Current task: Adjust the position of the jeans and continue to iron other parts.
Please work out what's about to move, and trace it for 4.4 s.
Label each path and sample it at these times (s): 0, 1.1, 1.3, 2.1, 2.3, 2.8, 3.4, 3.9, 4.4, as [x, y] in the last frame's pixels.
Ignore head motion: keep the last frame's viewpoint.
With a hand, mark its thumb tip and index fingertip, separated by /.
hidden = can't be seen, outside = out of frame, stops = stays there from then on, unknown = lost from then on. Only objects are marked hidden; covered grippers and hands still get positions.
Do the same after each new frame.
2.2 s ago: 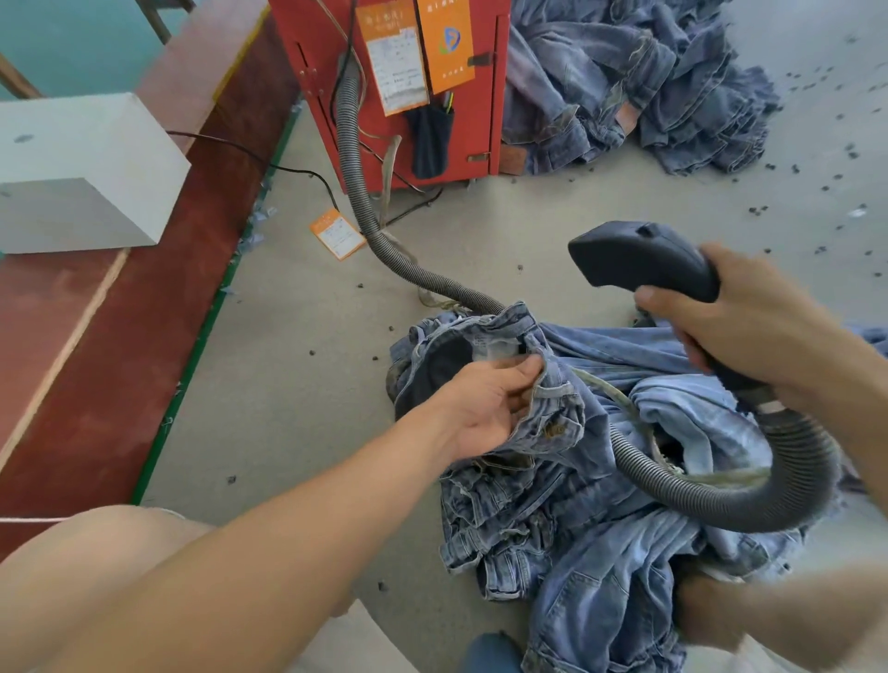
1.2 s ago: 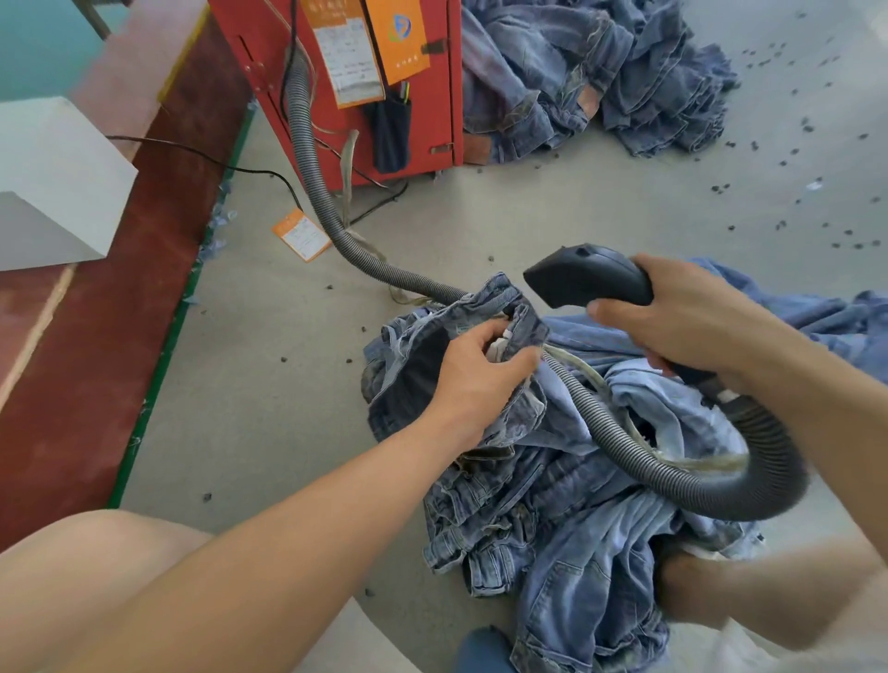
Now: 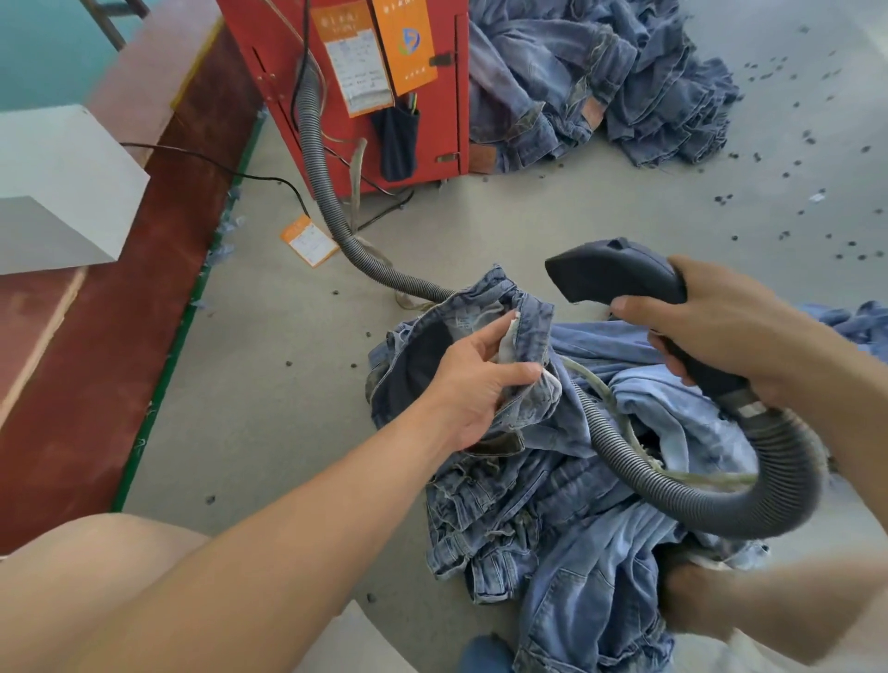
black handheld iron with hose: [624, 278] [597, 290] [597, 302] [591, 277] [577, 298] [592, 322] [598, 324] [577, 349] [558, 350]
blue jeans with camouflage pocket flaps: [527, 377] [521, 386] [521, 390] [505, 387] [511, 392] [518, 399] [515, 397] [514, 403] [514, 404]
left hand: [537, 375]/[525, 318] [529, 380]/[523, 323] [522, 388]/[523, 325] [480, 365]/[488, 358] [489, 355]/[502, 345] [494, 391]/[512, 357] [486, 385]/[512, 347] [448, 306]/[511, 323] [444, 299]/[514, 325]
right hand: [616, 301]/[630, 302] [590, 313]/[605, 311] [591, 330]/[602, 328] [587, 302]/[608, 305] [575, 321]/[596, 321] [594, 347]/[610, 338] [597, 351]/[616, 343] [582, 377]/[599, 367] [551, 364]/[576, 366]

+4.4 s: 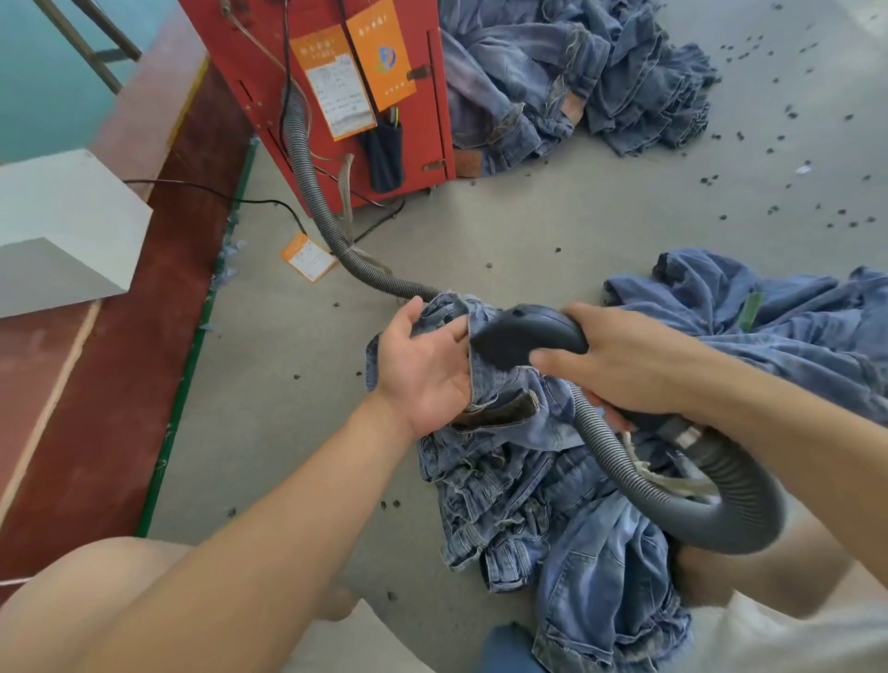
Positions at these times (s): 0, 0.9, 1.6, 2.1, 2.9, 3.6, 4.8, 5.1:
black handheld iron with hose: [538, 336] [557, 296] [506, 318] [546, 262] [549, 280] [564, 279] [550, 310] [551, 319]
blue jeans with camouflage pocket flaps: [506, 393] [506, 387] [505, 394] [500, 384] [506, 383] [532, 381] [515, 389] [514, 394]
left hand: [431, 298]/[500, 318] [476, 367]/[491, 360] [402, 305]/[475, 343] [454, 340]/[487, 354] [507, 395]/[452, 377] [533, 349]/[538, 342] [469, 326]/[481, 335] [477, 328]/[496, 332]
right hand: [533, 349]/[558, 350] [558, 323]/[575, 306] [512, 342]/[514, 310] [535, 299]/[550, 220] [541, 309]/[543, 321] [545, 297]/[545, 315] [560, 335]/[544, 295] [564, 339]/[548, 312]

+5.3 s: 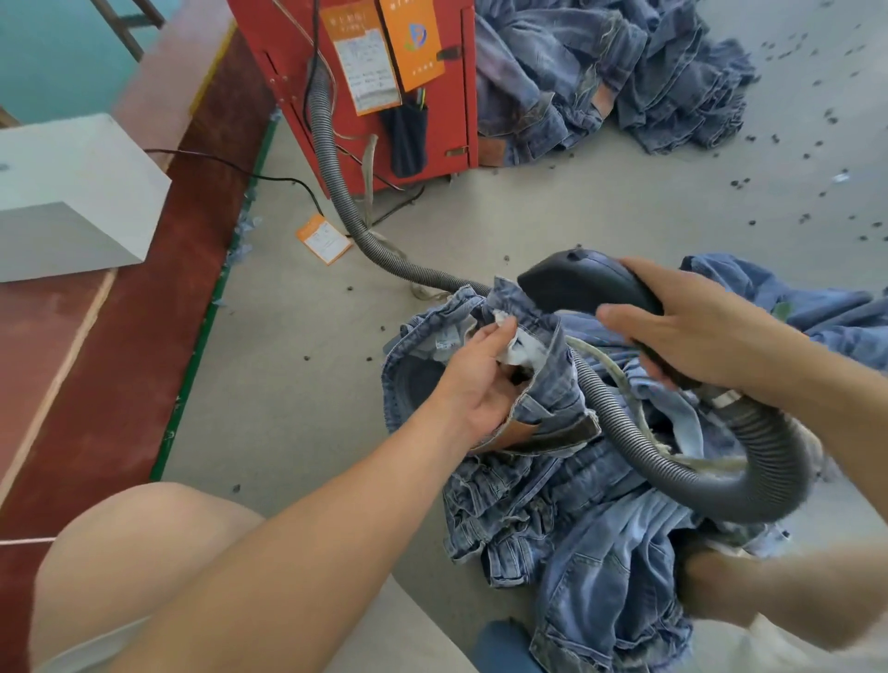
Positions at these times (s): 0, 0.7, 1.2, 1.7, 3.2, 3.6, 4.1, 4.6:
black handheld iron with hose: [592, 286] [587, 272] [570, 288] [526, 368] [557, 361] [594, 345] [591, 300] [554, 413]
blue jeans with camouflage pocket flaps: [541, 389] [538, 403] [496, 388] [489, 399] [502, 404] [517, 401] [522, 376] [498, 367]
left hand: [518, 326]/[523, 330] [544, 363]/[548, 348] [468, 395]/[472, 401] [444, 339]/[450, 357] [483, 409]/[475, 404] [458, 373]/[470, 374] [441, 343]/[439, 344] [444, 358]/[460, 357]
right hand: [601, 305]/[593, 293] [585, 288]/[593, 291] [573, 311]/[579, 297] [536, 382]/[547, 372] [561, 381]/[577, 369] [595, 369]/[608, 344] [618, 338]/[616, 276] [563, 440]/[557, 401]

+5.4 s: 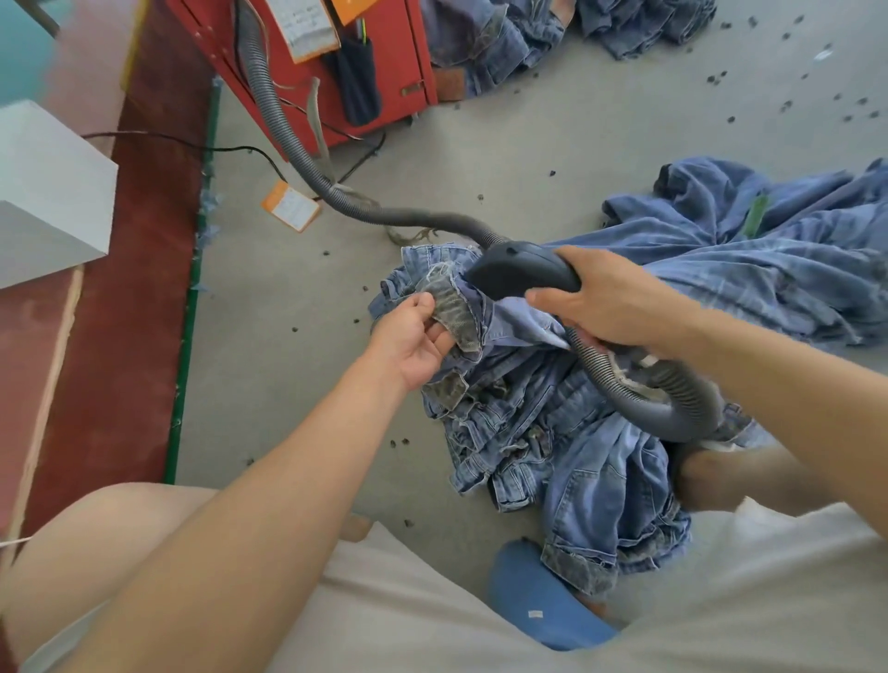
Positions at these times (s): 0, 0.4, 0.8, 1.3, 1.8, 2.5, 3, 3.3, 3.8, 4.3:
black handheld iron with hose: [524, 272] [529, 266] [546, 265] [534, 295] [521, 306] [557, 236] [559, 242] [531, 258] [525, 256] [547, 255]
blue jeans with camouflage pocket flaps: [493, 316] [494, 319] [497, 326] [488, 335] [489, 341] [495, 324] [496, 320] [483, 308] [482, 321] [497, 330]
left hand: [427, 300]/[439, 295] [434, 301]/[439, 287] [444, 307]/[461, 293] [431, 316]/[448, 306] [444, 317]/[469, 310] [439, 319]/[466, 310] [465, 311]/[473, 294] [470, 313]/[485, 301] [504, 309]/[503, 326] [470, 310]/[485, 310]
right hand: [530, 289]/[540, 290] [532, 281]/[546, 286] [545, 278]/[563, 289] [540, 309]/[560, 312] [526, 317]/[541, 322] [555, 249]/[574, 259] [514, 267]/[523, 222] [497, 302]/[514, 302] [516, 293]/[525, 305] [530, 284]/[535, 291]

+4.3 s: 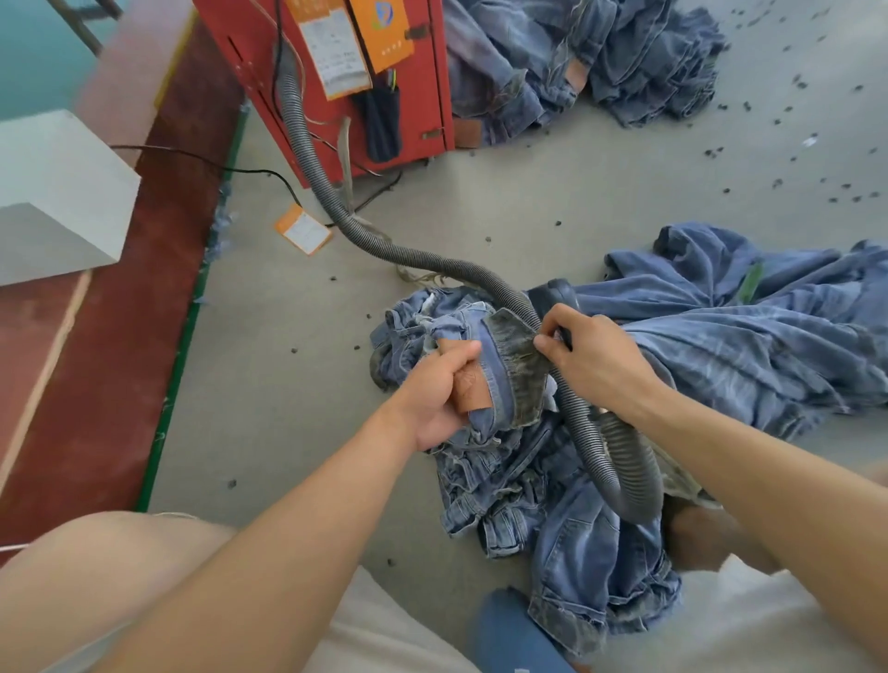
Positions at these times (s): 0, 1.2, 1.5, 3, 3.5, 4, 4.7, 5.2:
black handheld iron with hose: [556, 304] [564, 280] [546, 293] [543, 301] [550, 329] [550, 296] [513, 358] [493, 328]
blue jeans with camouflage pocket flaps: [502, 372] [496, 372] [494, 377] [481, 371] [470, 375] [474, 370] [460, 396] [468, 393]
left hand: [478, 350]/[492, 351] [437, 308]/[496, 330] [440, 304]/[490, 333] [414, 293]/[454, 304] [424, 313]/[438, 296] [408, 305]/[453, 310] [422, 341]/[440, 340] [408, 302]/[453, 336]
right hand: [539, 330]/[542, 337] [568, 293]/[591, 312] [544, 312]/[568, 326] [543, 316]/[560, 331] [561, 348]/[570, 344] [555, 313]/[571, 323] [527, 377]/[518, 368] [504, 351]/[507, 348]

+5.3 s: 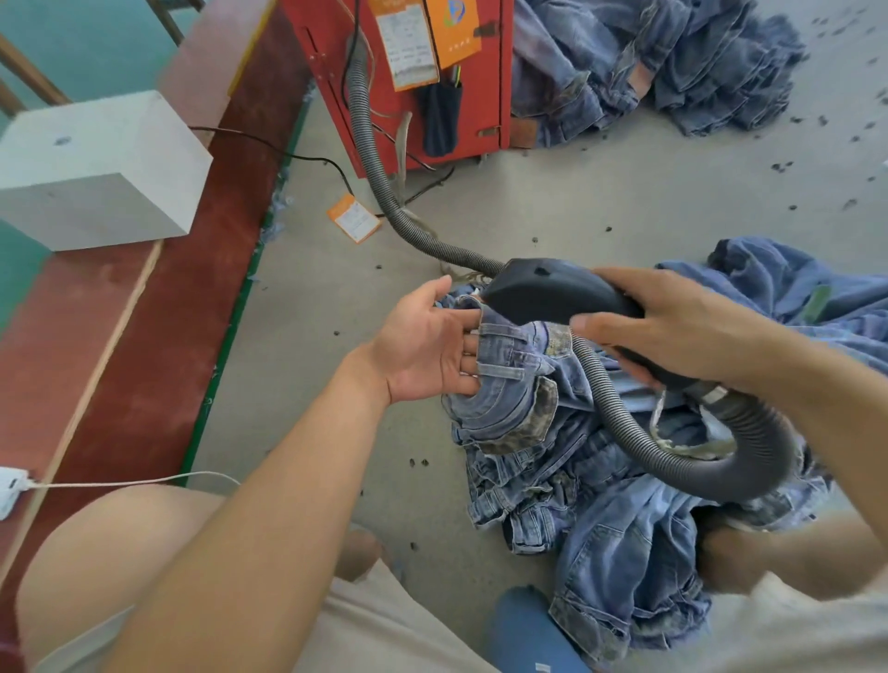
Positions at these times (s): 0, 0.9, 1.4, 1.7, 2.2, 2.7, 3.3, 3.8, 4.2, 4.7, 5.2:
black handheld iron with hose: [562, 293] [606, 298] [594, 269] [584, 327] [580, 346] [580, 317] [587, 262] [589, 287] [591, 300] [647, 227] [626, 250]
blue jeans with camouflage pocket flaps: [516, 377] [520, 367] [520, 353] [521, 365] [525, 367] [531, 377] [539, 369] [544, 366] [538, 366] [548, 375] [555, 364]
left hand: [462, 282]/[508, 329] [462, 286]/[504, 314] [426, 264]/[489, 307] [422, 261]/[490, 299] [424, 261]/[492, 292] [451, 280]/[508, 318] [448, 286]/[523, 306] [443, 283]/[523, 297] [440, 284]/[512, 303] [489, 293]/[553, 309] [516, 371]/[473, 391]
right hand: [574, 320]/[572, 314] [619, 327]/[612, 314] [596, 293]/[602, 291] [593, 348]/[584, 334] [599, 371]/[571, 334] [591, 329]/[598, 333] [587, 285]/[598, 283] [591, 305]/[602, 316] [596, 318]/[610, 326] [606, 252]/[602, 238] [603, 273]/[606, 293]

